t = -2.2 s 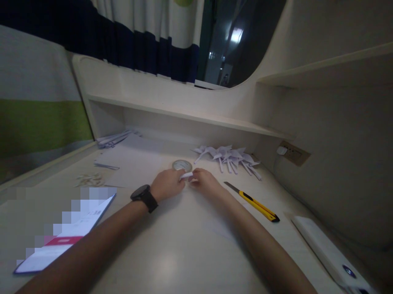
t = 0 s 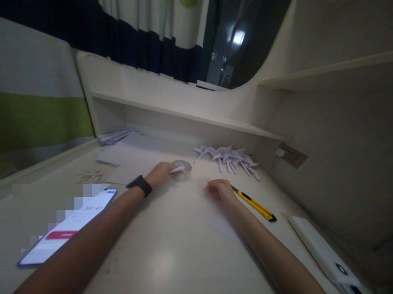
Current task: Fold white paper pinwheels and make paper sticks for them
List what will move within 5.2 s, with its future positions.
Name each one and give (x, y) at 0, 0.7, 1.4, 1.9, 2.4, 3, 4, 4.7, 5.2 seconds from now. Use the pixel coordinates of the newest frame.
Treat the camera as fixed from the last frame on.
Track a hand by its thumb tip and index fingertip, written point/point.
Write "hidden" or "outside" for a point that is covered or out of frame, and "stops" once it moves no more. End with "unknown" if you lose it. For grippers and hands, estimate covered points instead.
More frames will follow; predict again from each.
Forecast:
rolled white paper stick: (177, 170) (177, 169) (178, 169) (178, 169) (178, 169) (179, 169) (201, 187) hidden hidden
left hand: (180, 173)/(180, 174) (181, 173)/(180, 175) (180, 172)/(181, 176) (180, 174)/(181, 174) (181, 173)/(179, 176) (180, 173)/(180, 174) (202, 191)/(198, 193) unknown
right hand: (207, 183)/(207, 187) (207, 183)/(204, 180) (203, 193)/(196, 194) (204, 195)/(204, 198) (202, 196)/(209, 202) (203, 198)/(204, 197) (202, 200)/(199, 204) stops

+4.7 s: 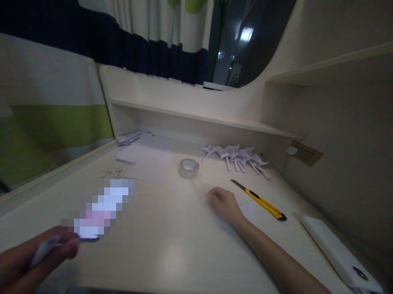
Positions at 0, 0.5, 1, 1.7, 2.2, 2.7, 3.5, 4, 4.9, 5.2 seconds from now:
rolled white paper stick: hidden hidden hidden (194, 190) (170, 163) (165, 157) (161, 156) (168, 163) (150, 155) (146, 153)
yellow utility knife: (261, 202) (261, 202) (261, 202) (261, 202) (261, 202) (261, 200) (204, 172) (204, 170) (183, 153) (184, 151)
right hand: (209, 195)/(208, 199) (208, 194)/(208, 198) (202, 191)/(207, 199) (196, 178)/(196, 186) (229, 184)/(231, 184) (252, 195)/(254, 196) (198, 178)/(195, 165) (196, 175)/(191, 162) (175, 163)/(175, 154) (182, 161)/(179, 152)

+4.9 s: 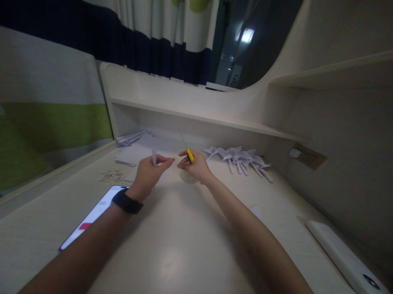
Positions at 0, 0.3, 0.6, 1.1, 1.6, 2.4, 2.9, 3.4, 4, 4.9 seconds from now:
rolled white paper stick: (154, 158) (149, 155) (147, 155) (146, 155) (152, 163) (191, 183) (192, 190) (194, 191) (202, 197) (201, 198)
yellow utility knife: (190, 156) (192, 154) (185, 155) (179, 159) (219, 165) (247, 194) stops
left hand: (173, 160)/(170, 162) (170, 157)/(166, 161) (167, 156)/(163, 161) (165, 156)/(162, 159) (173, 161)/(168, 166) (209, 192)/(206, 195) (210, 201)/(206, 205) (200, 198)/(202, 194) (206, 200)/(208, 203) (205, 197)/(205, 204)
right hand: (179, 165)/(179, 156) (186, 163)/(183, 154) (184, 166)/(179, 158) (183, 170)/(177, 161) (212, 165)/(216, 163) (219, 186)/(215, 186) (211, 199)/(212, 202) (218, 196)/(216, 199) (219, 194)/(214, 193) (212, 196)/(212, 196)

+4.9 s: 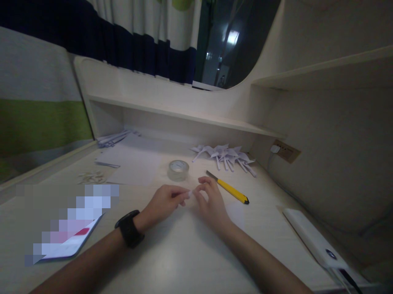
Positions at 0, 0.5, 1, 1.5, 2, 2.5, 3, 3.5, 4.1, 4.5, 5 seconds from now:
rolled white paper stick: (186, 195) (187, 195) (187, 196) (189, 198) (185, 202) (189, 200) (190, 195) (191, 197) (190, 199) (190, 203) (192, 201)
left hand: (190, 193)/(190, 200) (189, 193)/(189, 202) (189, 193)/(190, 200) (190, 199)/(188, 202) (190, 204)/(189, 205) (186, 203)/(183, 202) (180, 196)/(180, 197) (188, 199)/(189, 203) (195, 201)/(195, 207) (200, 197)/(199, 206) (201, 195)/(199, 203)
right hand: (197, 192)/(196, 192) (197, 194)/(195, 193) (197, 196)/(191, 195) (192, 202)/(189, 199) (189, 207)/(192, 207) (191, 202)/(190, 202) (195, 197)/(194, 197) (194, 196)/(192, 199) (196, 194)/(196, 196) (200, 193)/(197, 196) (201, 192)/(198, 195)

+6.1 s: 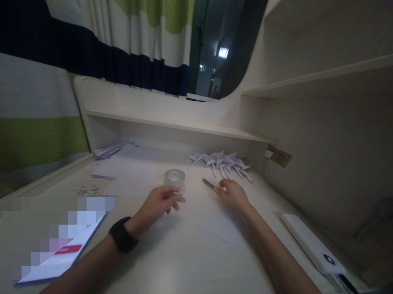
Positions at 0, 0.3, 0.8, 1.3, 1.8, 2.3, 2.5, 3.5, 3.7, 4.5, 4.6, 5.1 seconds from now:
rolled white paper stick: (177, 194) (176, 194) (167, 184) (168, 186) (167, 187) (168, 187) (168, 187) (168, 189) (168, 189) (168, 194) stops
yellow utility knife: (221, 192) (221, 192) (200, 195) (202, 197) (201, 197) (202, 197) (201, 198) (201, 197) (201, 198) (200, 200) stops
left hand: (184, 194)/(185, 195) (181, 191)/(181, 198) (171, 184)/(171, 187) (170, 186)/(172, 184) (169, 187)/(172, 185) (170, 188)/(172, 185) (169, 188)/(172, 185) (169, 189)/(172, 186) (168, 189)/(172, 186) (167, 192)/(171, 192) stops
right hand: (217, 186)/(219, 187) (219, 194)/(221, 193) (200, 201)/(195, 186) (199, 205)/(190, 191) (201, 206)/(190, 192) (200, 206)/(190, 193) (200, 206)/(190, 193) (201, 207)/(190, 194) (201, 207)/(191, 194) (200, 209)/(189, 198) stops

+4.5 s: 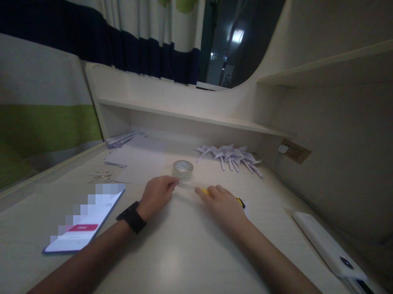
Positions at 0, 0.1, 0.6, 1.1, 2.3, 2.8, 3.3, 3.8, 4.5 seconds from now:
rolled white paper stick: (176, 184) (176, 184) (175, 185) (177, 184) (176, 185) (179, 181) (178, 178) (179, 176) (180, 173)
yellow utility knife: (208, 192) (208, 192) (209, 194) (210, 190) (209, 192) (212, 187) (214, 185) (212, 188) (208, 205)
left hand: (175, 182)/(179, 182) (175, 182)/(179, 182) (173, 184)/(179, 183) (175, 183)/(181, 180) (172, 184)/(180, 181) (177, 180)/(182, 178) (179, 177)/(184, 174) (179, 177)/(184, 173) (180, 174)/(184, 170)
right hand: (208, 201)/(197, 189) (208, 201)/(197, 189) (210, 202)/(198, 189) (209, 198)/(198, 187) (210, 199)/(200, 188) (213, 194)/(201, 183) (215, 192)/(203, 182) (209, 195)/(202, 183) (203, 190)/(198, 199)

